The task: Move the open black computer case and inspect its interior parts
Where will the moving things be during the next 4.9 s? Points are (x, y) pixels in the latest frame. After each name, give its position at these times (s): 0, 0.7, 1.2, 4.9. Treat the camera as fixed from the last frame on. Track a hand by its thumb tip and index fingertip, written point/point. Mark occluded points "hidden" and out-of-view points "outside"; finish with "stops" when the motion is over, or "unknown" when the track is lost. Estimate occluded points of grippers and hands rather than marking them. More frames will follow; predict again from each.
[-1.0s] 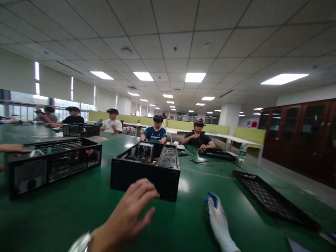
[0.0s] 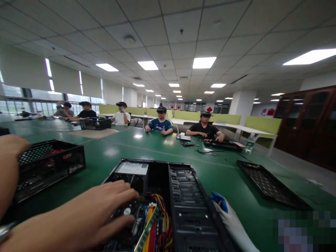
open black computer case: (155, 210) (150, 218) (153, 206) hidden
right hand: (214, 198)/(213, 193) (149, 214)/(148, 198) (123, 231)/(126, 224) (206, 227)/(208, 220)

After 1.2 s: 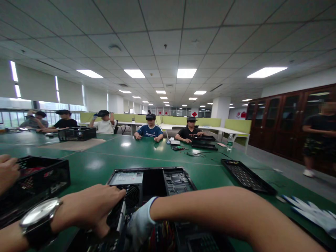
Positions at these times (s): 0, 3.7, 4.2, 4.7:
open black computer case: (152, 210) hidden (75, 203) (75, 203)
right hand: (125, 241)/(127, 233) (200, 223)/(202, 215) (199, 217)/(201, 209) (198, 216)/(200, 209)

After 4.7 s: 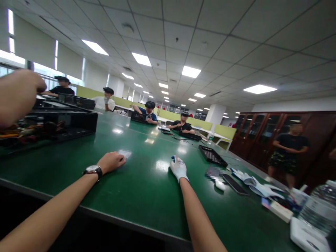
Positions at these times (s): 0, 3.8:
open black computer case: (139, 118) (137, 134)
left hand: (125, 159)/(119, 162) (147, 130)/(143, 135)
right hand: (170, 160)/(172, 158) (175, 133)/(177, 133)

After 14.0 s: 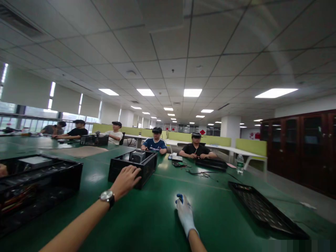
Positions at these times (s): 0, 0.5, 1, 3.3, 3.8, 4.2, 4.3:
open black computer case: (134, 167) (135, 167) (111, 248) outside outside (48, 246) (44, 229)
left hand: (138, 178)/(140, 171) (136, 164)/(134, 164) (122, 224)/(117, 243) outside unknown

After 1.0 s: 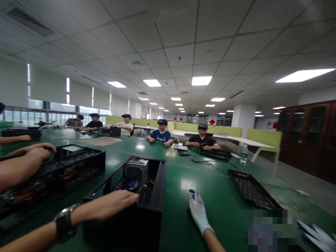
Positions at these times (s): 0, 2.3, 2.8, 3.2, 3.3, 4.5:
open black computer case: (134, 200) (136, 213) (116, 204) (99, 197) (95, 188) (77, 168)
left hand: (139, 188)/(137, 198) (119, 244)/(135, 219) unknown

